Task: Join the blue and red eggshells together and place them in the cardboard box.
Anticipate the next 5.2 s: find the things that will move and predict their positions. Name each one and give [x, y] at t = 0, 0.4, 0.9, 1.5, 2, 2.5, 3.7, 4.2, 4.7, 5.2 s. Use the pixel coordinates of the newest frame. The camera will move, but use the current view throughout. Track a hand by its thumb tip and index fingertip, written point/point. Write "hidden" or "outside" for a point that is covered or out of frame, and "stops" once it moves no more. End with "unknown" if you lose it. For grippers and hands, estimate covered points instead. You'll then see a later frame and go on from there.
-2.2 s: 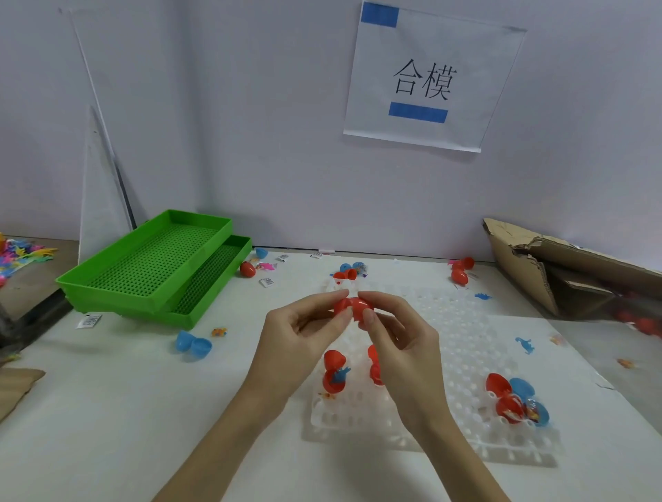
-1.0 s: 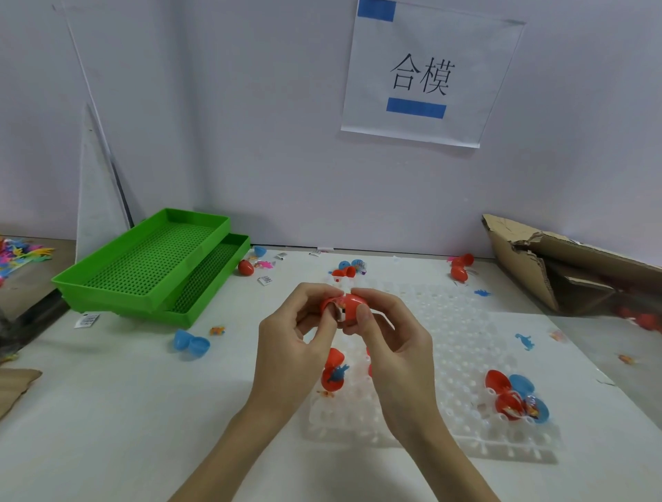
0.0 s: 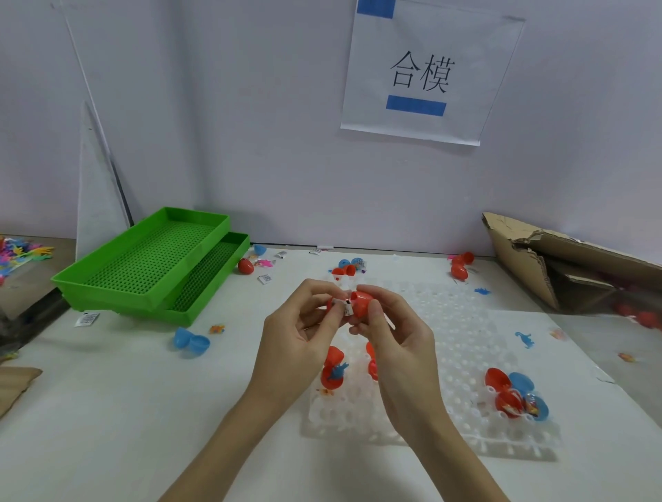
left hand: [343, 306]/[344, 295] [341, 313]/[339, 297] [353, 319]/[351, 291] [348, 317]/[344, 283] [357, 327]/[350, 304] [348, 321]/[346, 292] [347, 314]/[348, 290] stops
right hand: [373, 300]/[359, 289] [352, 313]/[351, 297] [369, 302]/[364, 291] [365, 306]/[357, 290] [366, 304]/[356, 292] [364, 305]/[357, 288] [373, 303]/[359, 299] [371, 304]/[359, 297] [371, 307]/[358, 302] [334, 331]/[364, 284]

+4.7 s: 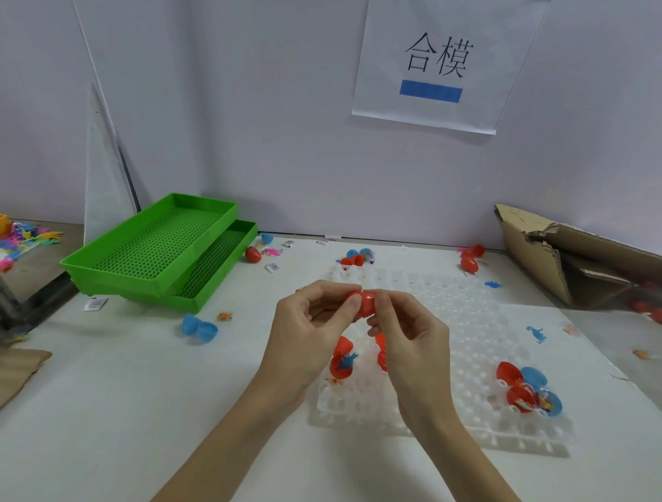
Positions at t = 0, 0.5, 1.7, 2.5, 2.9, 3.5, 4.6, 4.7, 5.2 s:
left hand: [356, 299]/[358, 284] [356, 304]/[359, 289] [350, 290]/[356, 258] [349, 295]/[362, 264] [353, 301]/[353, 264] [364, 315]/[350, 275] [372, 313]/[357, 281] [370, 312]/[354, 278] [367, 314]/[360, 302]
right hand: [383, 297]/[370, 292] [344, 320]/[376, 273] [365, 302]/[363, 277] [367, 306]/[367, 277] [358, 309]/[358, 271] [353, 328]/[359, 297] [350, 322]/[358, 284] [345, 323]/[360, 276] [357, 320]/[358, 302]

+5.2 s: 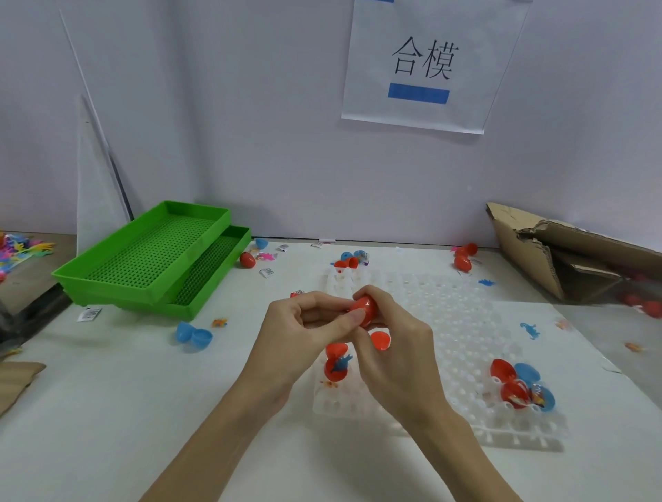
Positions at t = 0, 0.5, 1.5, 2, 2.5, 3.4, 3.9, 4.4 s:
red plastic eggshell: [363, 309] [356, 309] [348, 312] [406, 253] [527, 209] hidden hidden hidden
red plastic eggshell: [510, 384] [510, 384] [510, 384] [510, 384] [510, 384] [510, 383] [511, 379] [384, 331]
left hand: [359, 316]/[353, 304] [360, 315]/[352, 305] [337, 304]/[355, 315] [312, 279]/[339, 301] [307, 279]/[331, 305] [316, 287]/[336, 307] [327, 295]/[344, 313] [393, 356]/[380, 321]
right hand: [350, 322]/[350, 304] [334, 335]/[353, 271] [341, 324]/[347, 308] [396, 254]/[400, 242] [502, 217]/[503, 222] [496, 357]/[485, 356] [498, 355]/[492, 354] [397, 326]/[399, 328]

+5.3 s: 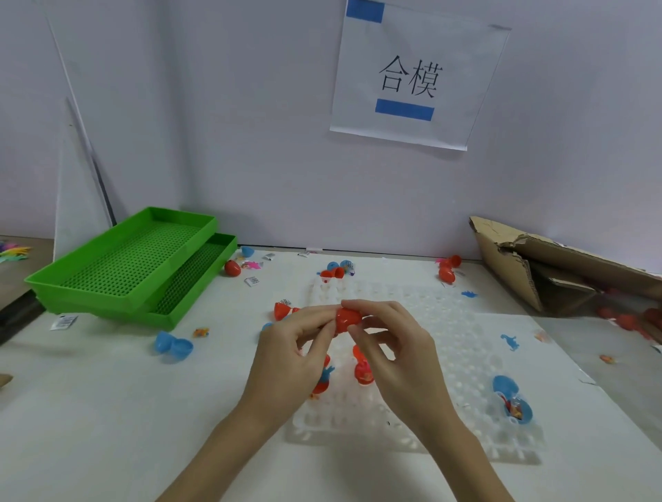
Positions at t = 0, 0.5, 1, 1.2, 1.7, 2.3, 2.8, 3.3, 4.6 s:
red plastic eggshell: [348, 319] [346, 310] [347, 314] [353, 319] [349, 318] [349, 317] [502, 221] hidden hidden
blue plastic eggshell: [512, 401] [512, 401] [512, 401] [512, 401] [512, 401] [512, 401] [512, 401] [514, 401] [352, 324]
left hand: [334, 326]/[344, 301] [344, 322]/[337, 290] [352, 325]/[346, 295] [360, 329]/[349, 299] [339, 310]/[344, 310] [344, 319]/[337, 314] [290, 287]/[316, 316] [299, 288]/[327, 324] [347, 339]/[349, 314]
right hand: [354, 330]/[346, 304] [361, 320]/[356, 295] [333, 334]/[352, 293] [347, 329]/[358, 299] [332, 333]/[352, 291] [335, 335]/[345, 283] [455, 229]/[453, 232] [508, 379]/[496, 373] [355, 325]/[353, 306]

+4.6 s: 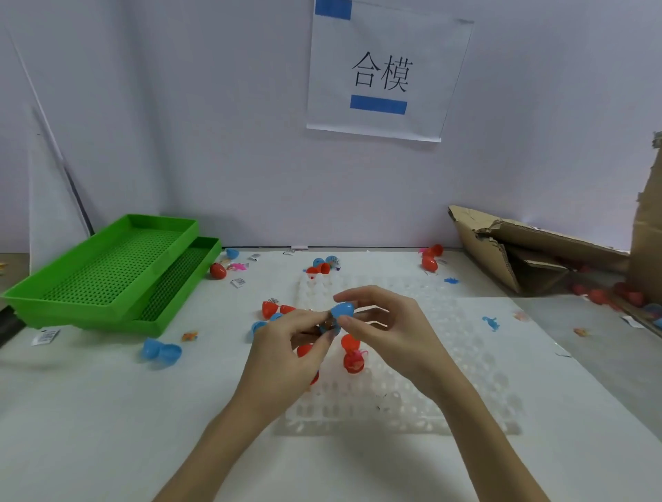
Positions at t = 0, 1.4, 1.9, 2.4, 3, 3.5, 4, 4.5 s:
blue plastic eggshell: [337, 316] [324, 301] [332, 313] [333, 316] [329, 311] [451, 178] hidden hidden
red eggshell with blue toy: [307, 362] [307, 362] [307, 362] [307, 362] [307, 362] [307, 362] [307, 362] [298, 341]
red eggshell with pink toy: [353, 354] [353, 354] [353, 354] [353, 354] [353, 354] [353, 354] [353, 354] [344, 338]
left hand: [333, 331]/[335, 306] [326, 310]/[314, 288] [334, 322]/[324, 306] [333, 320]/[326, 305] [326, 313]/[324, 308] [280, 283]/[298, 306] [338, 350]/[324, 337] [321, 343]/[318, 333]
right hand: [340, 317]/[337, 298] [333, 299]/[322, 288] [316, 326]/[334, 317] [315, 327]/[333, 318] [319, 323]/[322, 303] [447, 184]/[431, 190] [359, 330]/[352, 330] [346, 328]/[341, 332]

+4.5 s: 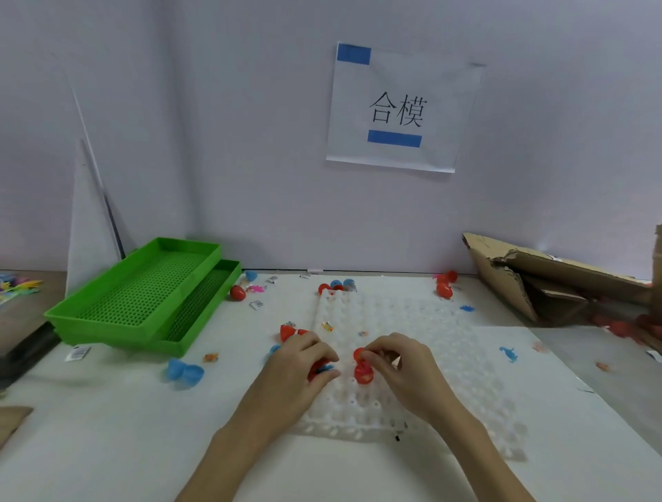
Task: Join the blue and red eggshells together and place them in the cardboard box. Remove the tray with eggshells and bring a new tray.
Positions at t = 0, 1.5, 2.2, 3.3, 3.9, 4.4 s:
white plastic egg tray: [405, 367] [401, 365] [428, 278] [320, 304] [346, 304] [315, 282]
stacked green perforated trays: [145, 295] [145, 295] [145, 295] [145, 295] [153, 292] [235, 304]
left hand: [339, 370]/[336, 359] [340, 370]/[328, 357] [301, 342]/[301, 333] [221, 306]/[213, 296] [135, 301]/[56, 308] [227, 315]/[176, 287]
right hand: [363, 355]/[358, 358] [474, 352]/[491, 370] [481, 261]/[478, 212] [393, 326]/[386, 304] [418, 326]/[416, 303] [407, 314]/[398, 291]

